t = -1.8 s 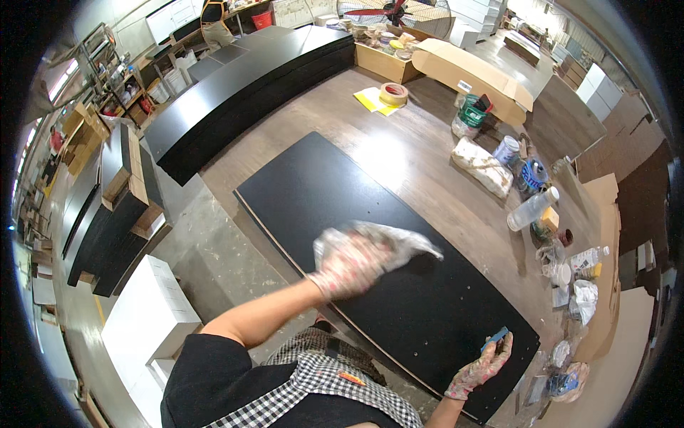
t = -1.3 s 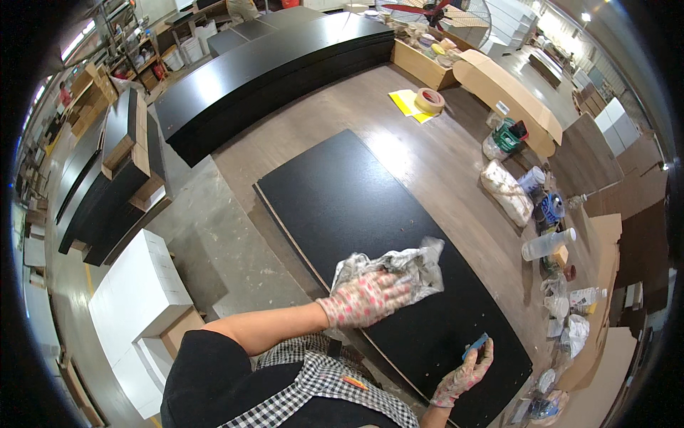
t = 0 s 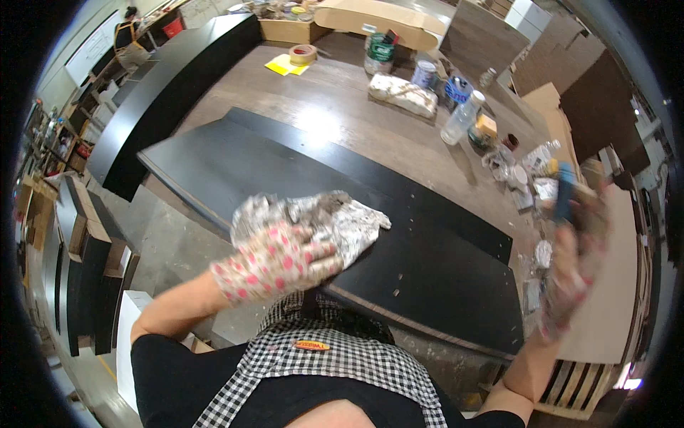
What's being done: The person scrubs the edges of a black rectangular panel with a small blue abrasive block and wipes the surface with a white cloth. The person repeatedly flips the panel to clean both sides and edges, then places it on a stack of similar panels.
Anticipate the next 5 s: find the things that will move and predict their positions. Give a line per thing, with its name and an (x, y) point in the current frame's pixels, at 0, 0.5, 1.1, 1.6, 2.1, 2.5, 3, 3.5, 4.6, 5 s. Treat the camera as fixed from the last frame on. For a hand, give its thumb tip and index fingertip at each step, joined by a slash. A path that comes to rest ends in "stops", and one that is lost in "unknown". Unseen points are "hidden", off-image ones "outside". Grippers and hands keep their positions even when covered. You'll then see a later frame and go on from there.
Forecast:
black rectangular panel: (342, 235) (384, 187) (345, 226) (315, 209) stops
white cloth: (318, 223) (370, 70) (346, 142) (383, 162) (176, 143) (271, 177) (275, 185) (257, 195) (272, 184) (273, 187)
small blue abrasive block: (564, 193) (535, 232) (469, 196) (464, 189) (470, 190) (353, 153) (231, 124) (183, 182) (231, 119) (263, 113)
left hand: (303, 274)/(336, 263) (424, 117)/(413, 97) (397, 155)/(385, 155) (396, 195)/(402, 180) (180, 133)/(184, 133) (272, 186)/(263, 192) (284, 195)/(280, 200) (286, 191)/(286, 194) (281, 195)/(276, 202) (280, 201)/(269, 204)
right hand: (557, 239)/(585, 200) (525, 249)/(553, 229) (466, 205)/(483, 194) (461, 197)/(474, 185) (465, 195)/(477, 185) (357, 160)/(356, 144) (235, 131)/(230, 121) (195, 179)/(184, 173) (239, 119)/(235, 113) (268, 121)/(265, 111)

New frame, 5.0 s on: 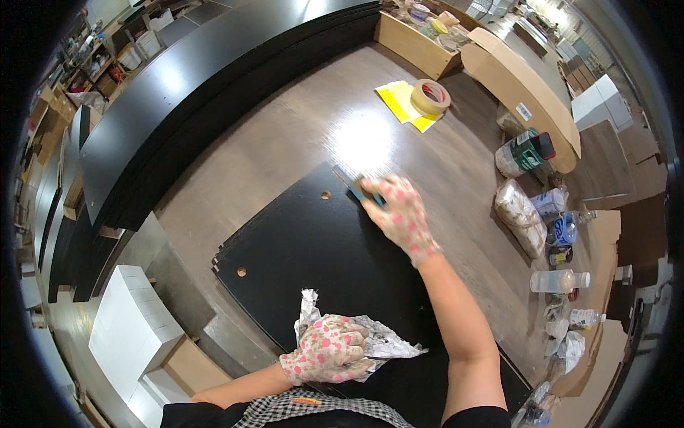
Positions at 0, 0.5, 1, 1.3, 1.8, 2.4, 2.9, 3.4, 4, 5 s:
white cloth: (361, 336) (361, 340) (363, 343) (374, 344) (415, 355) (443, 410) (447, 410) (441, 404) (451, 412) (449, 407)
small blue abrasive block: (366, 192) (377, 209) (483, 328) (445, 297) (495, 351) (522, 378) (528, 391) (497, 356) (510, 410) outside
left hand: (370, 365)/(353, 362) (366, 368)/(353, 362) (357, 363)/(353, 356) (367, 357)/(360, 357) (411, 367)/(400, 365) outside/(432, 427) outside outside outside/(439, 422) (440, 414)/(443, 412)
right hand: (370, 209)/(370, 191) (377, 223)/(379, 203) (475, 329)/(482, 315) (448, 318)/(458, 306) (492, 357)/(500, 350) (513, 380)/(522, 372) (526, 393)/(532, 389) (494, 364)/(503, 355) (500, 419)/(513, 412) outside

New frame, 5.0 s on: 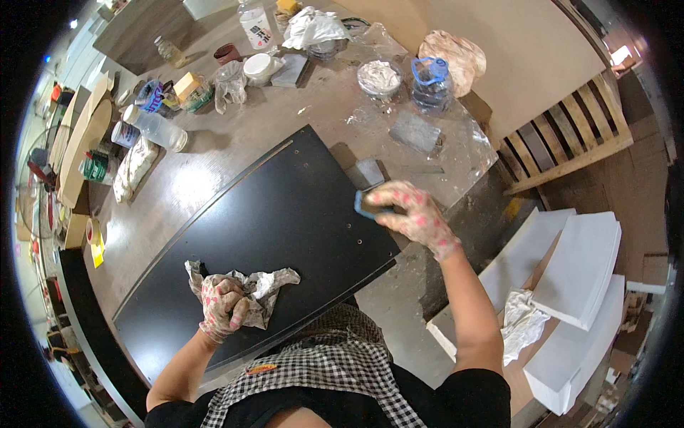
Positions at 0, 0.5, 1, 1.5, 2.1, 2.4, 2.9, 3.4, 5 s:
white cloth: (251, 291) (250, 289) (251, 286) (250, 276) (170, 258) (164, 268) (141, 289) (139, 289) (128, 312)
small blue abrasive block: (369, 204) (380, 220) (353, 173) (396, 261) (345, 284) (369, 271) (305, 318) (254, 343) (161, 386)
left hand: (249, 308)/(244, 306) (252, 304)/(246, 302) (252, 300)/(246, 300) (241, 283)/(239, 285) (158, 254)/(162, 252) (154, 269)/(156, 263) (131, 287)/(134, 284) (131, 285)/(134, 283) (119, 311)/(123, 304)
right hand: (386, 231)/(381, 208) (386, 234)/(382, 214) (364, 188)/(355, 168) (385, 270)/(408, 244) (343, 299)/(352, 278) (359, 282)/(375, 266) (291, 330)/(297, 318) (250, 352)/(247, 341) (169, 391)/(156, 388)

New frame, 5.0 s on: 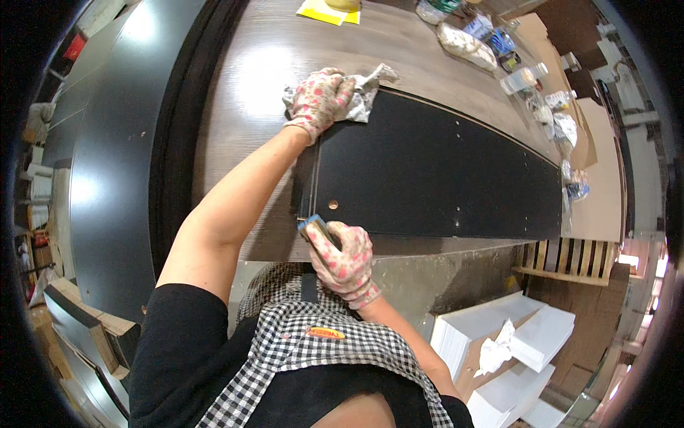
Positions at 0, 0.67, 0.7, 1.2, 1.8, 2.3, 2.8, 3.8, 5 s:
white cloth: (353, 98) (346, 95) (346, 94) (340, 91) (321, 70) (489, 164) (556, 218) (336, 130) (507, 134)
small blue abrasive block: (315, 230) (407, 232) (432, 239) (490, 244) (525, 236) (555, 242) (536, 275) (562, 217) (565, 219)
left hand: (353, 83)/(342, 82) (342, 83)/(335, 80) (341, 83)/(334, 80) (328, 79)/(326, 75) (316, 35)/(321, 38) (484, 182)/(486, 164) (548, 233)/(556, 223) (357, 141)/(352, 122) (509, 142)/(514, 128)
right hand: (311, 246)/(305, 228) (393, 244)/(404, 227) (421, 244)/(438, 227) (482, 243)/(502, 234) (518, 236)/(534, 231) (552, 245)/(559, 243) (533, 280)/(539, 276) (563, 217)/(565, 219) (563, 218)/(568, 220)

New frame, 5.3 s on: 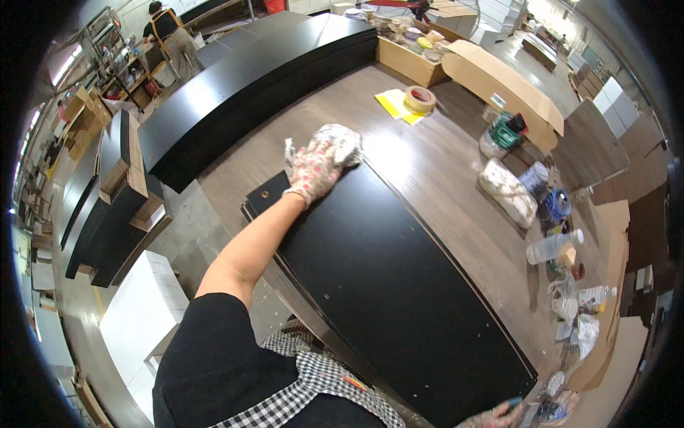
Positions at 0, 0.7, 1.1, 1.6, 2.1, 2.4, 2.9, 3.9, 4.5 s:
black rectangular panel: (390, 284) (380, 274) (346, 258) (365, 275) (368, 288) (380, 285) (386, 285) (402, 295) (402, 295)
white cloth: (333, 148) (229, 223) (252, 279) (278, 305) (277, 313) (278, 313) (292, 331) (380, 336) (214, 202)
small blue abrasive block: (514, 402) (331, 151) (357, 160) (416, 193) (408, 201) (419, 250) (441, 318) (450, 411) (371, 393)
left hand: (340, 165)/(332, 144) (214, 210)/(223, 204) (258, 248)/(261, 260) (283, 271)/(277, 290) (278, 282)/(268, 298) (280, 283)/(274, 296) (298, 302)/(282, 316) (343, 361)/(360, 352) (217, 181)/(218, 184)
right hand: (516, 399)/(517, 397) (334, 162)/(330, 150) (356, 165)/(356, 149) (414, 202)/(432, 186) (407, 212)/(425, 196) (416, 261)/(431, 245) (435, 330)/(451, 316) (439, 421)/(456, 407) (363, 409)/(383, 384)

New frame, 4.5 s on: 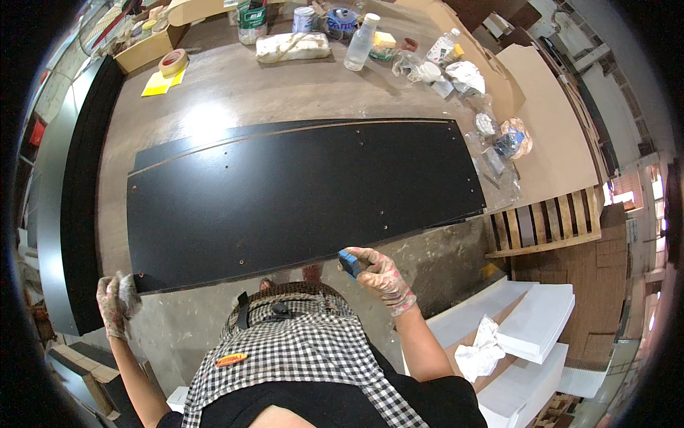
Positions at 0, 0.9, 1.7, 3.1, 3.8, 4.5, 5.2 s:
black rectangular panel: (305, 193) (309, 208) (218, 158) (57, 219) (59, 221) (55, 196) (54, 212)
white cloth: (127, 295) (185, 340) (155, 379) (96, 357) (91, 344) (94, 342) (83, 352)
small blue abrasive block: (349, 262) (400, 219) (323, 163) (72, 209) (139, 202) (293, 175) (230, 184)
left hand: (112, 280)/(116, 282) (183, 314)/(184, 294) (144, 366)/(137, 341) (80, 347)/(77, 338) (91, 332)/(75, 327) (73, 324)/(74, 327) (62, 347)/(60, 349)
right hand: (360, 277)/(349, 247) (411, 228)/(401, 212) (343, 190)/(318, 148) (71, 212)/(72, 202) (142, 206)/(142, 196) (296, 178)/(297, 172) (236, 197)/(232, 176)

